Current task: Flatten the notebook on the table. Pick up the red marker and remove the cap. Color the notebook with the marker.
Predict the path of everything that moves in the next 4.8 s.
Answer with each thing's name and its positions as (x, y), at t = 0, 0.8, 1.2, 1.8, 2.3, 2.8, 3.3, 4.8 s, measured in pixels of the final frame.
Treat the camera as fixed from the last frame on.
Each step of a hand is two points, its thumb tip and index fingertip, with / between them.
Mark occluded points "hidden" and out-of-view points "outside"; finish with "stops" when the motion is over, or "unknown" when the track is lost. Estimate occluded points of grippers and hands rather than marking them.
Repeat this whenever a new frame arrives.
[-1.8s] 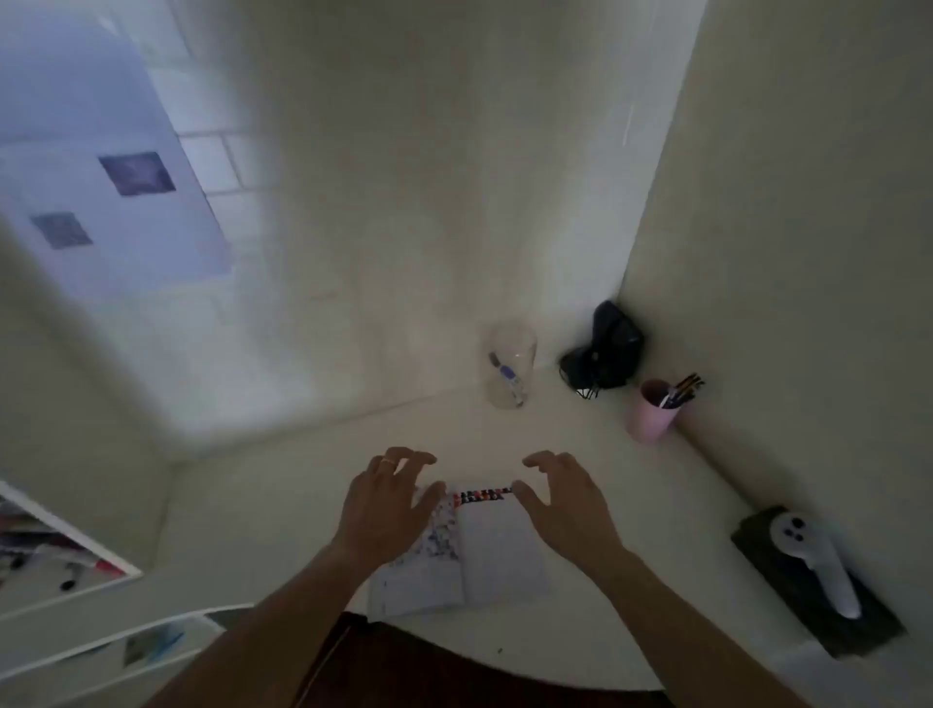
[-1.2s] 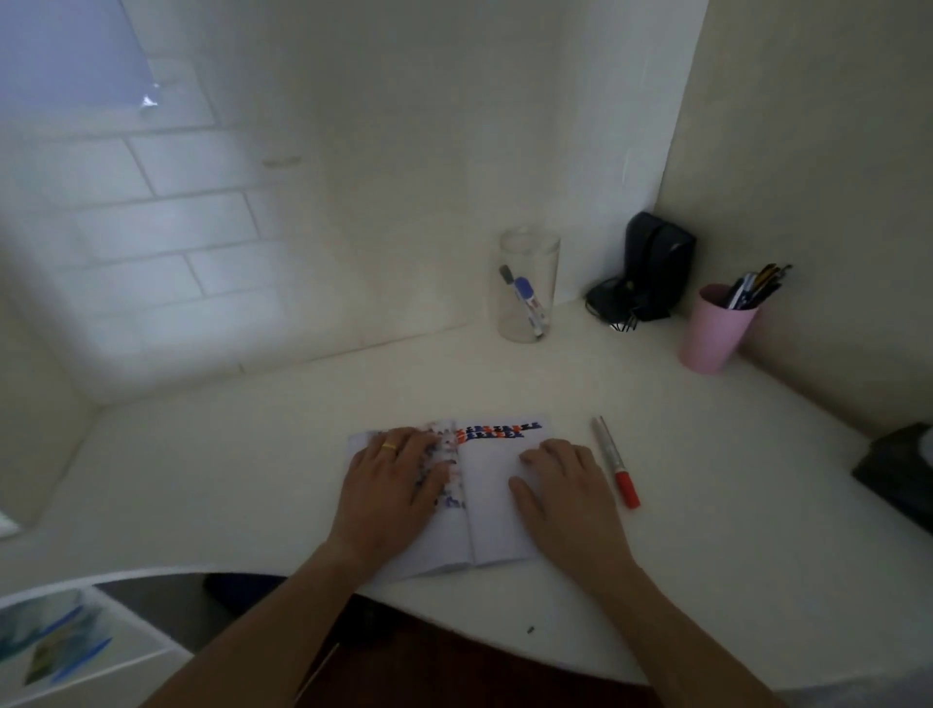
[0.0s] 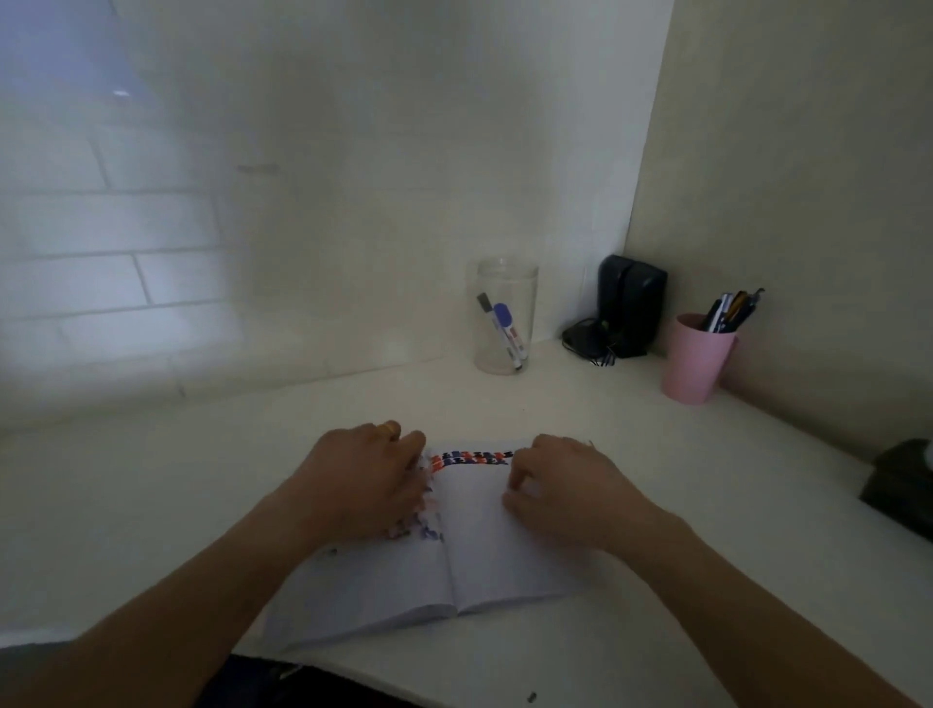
red marker with white barrel: (612, 488) (612, 488) (553, 441) (522, 401) (522, 404) (597, 376) (566, 416) (563, 428)
red marker cap: (630, 518) (630, 518) (567, 478) (484, 416) (473, 413) (449, 377) (452, 408) (460, 418)
left hand: (429, 470)/(405, 462) (476, 458)/(489, 445) (480, 461)/(490, 448) (489, 422)/(480, 424) (490, 421)/(482, 419) (451, 371)/(432, 410) (465, 446)/(464, 432) (463, 450)/(466, 437)
right hand: (505, 484)/(511, 481) (565, 450)/(565, 416) (532, 412)/(526, 376) (529, 382)/(524, 389) (499, 402)/(495, 411) (578, 373)/(573, 389) (534, 425)/(532, 426) (532, 441)/(532, 444)

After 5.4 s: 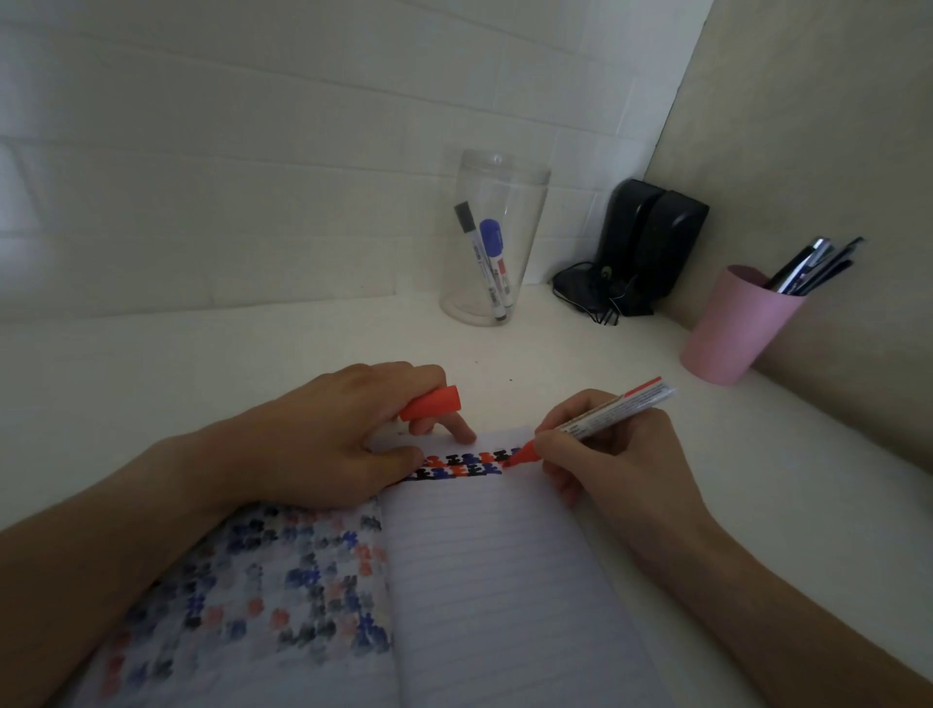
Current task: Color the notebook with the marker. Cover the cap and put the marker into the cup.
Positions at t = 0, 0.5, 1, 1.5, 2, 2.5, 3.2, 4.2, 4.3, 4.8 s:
red marker with white barrel: (588, 425) (590, 421) (585, 390) (567, 383) (529, 395) (525, 409) (517, 433) (576, 37) (555, 59) (495, 245)
red marker cap: (432, 403) (431, 404) (440, 401) (438, 380) (448, 389) (451, 406) (542, 355) outside (583, 1) (510, 221)
left hand: (425, 451)/(435, 428) (427, 454)/(432, 432) (437, 390)/(448, 433) (447, 389)/(450, 384) (461, 394)/(462, 387) (471, 406)/(465, 401) (450, 383)/(461, 324) (382, 345)/(393, 360) (386, 342)/(392, 360) (396, 349)/(395, 353)
right hand: (540, 441)/(540, 447) (540, 434)/(543, 444) (579, 378)/(562, 371) (591, 394)/(567, 377) (561, 406)/(540, 384) (551, 411)/(524, 394) (530, 427)/(533, 351) (578, 62)/outside (558, 80)/(589, 7) (517, 151)/(513, 144)

